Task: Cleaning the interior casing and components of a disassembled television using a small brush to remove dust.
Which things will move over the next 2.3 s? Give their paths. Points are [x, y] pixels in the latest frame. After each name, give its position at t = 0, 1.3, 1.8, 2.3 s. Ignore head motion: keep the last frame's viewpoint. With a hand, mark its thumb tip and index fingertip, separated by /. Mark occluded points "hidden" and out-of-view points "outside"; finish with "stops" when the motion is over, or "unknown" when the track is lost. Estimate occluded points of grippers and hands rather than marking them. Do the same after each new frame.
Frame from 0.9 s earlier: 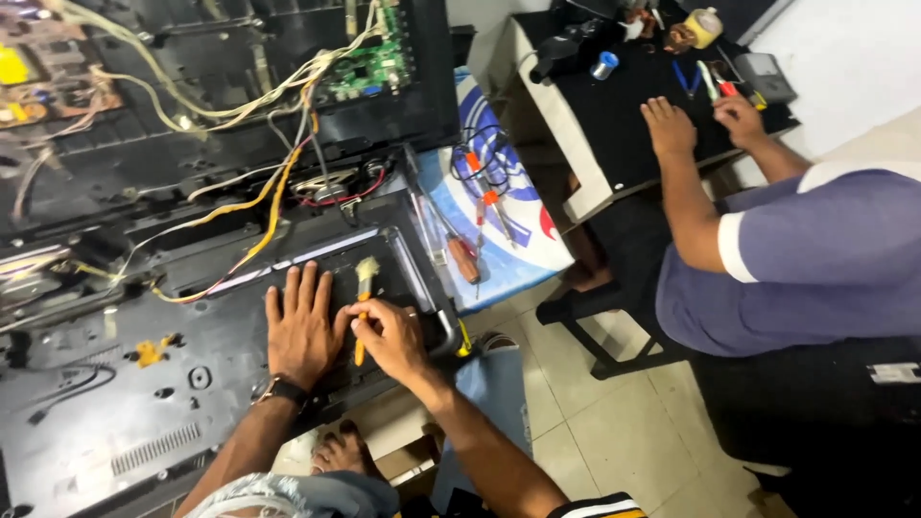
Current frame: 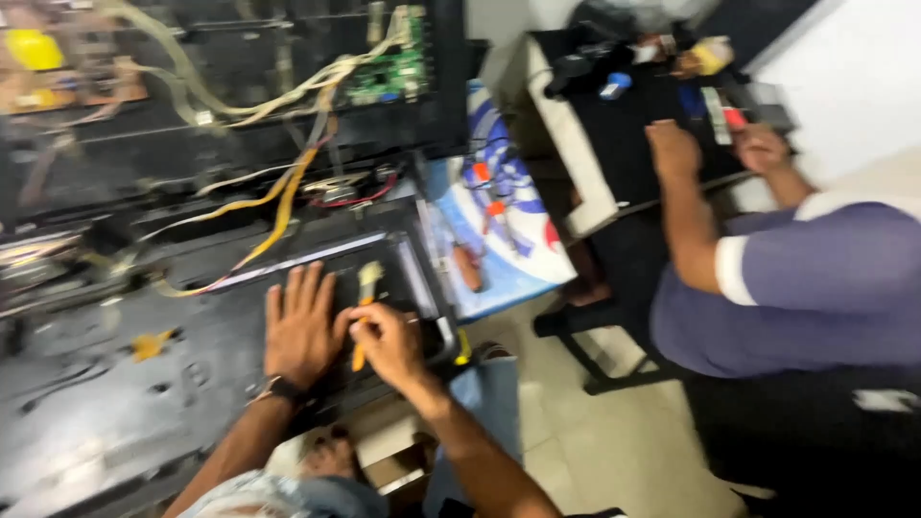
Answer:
small brush with orange handle: [364, 309] [386, 310] stops
left hand: [350, 311]/[330, 278] [359, 312]/[340, 273] [357, 315]/[339, 276] [364, 314]/[348, 275]
right hand: [357, 329]/[350, 320] [378, 328]/[373, 317] stops

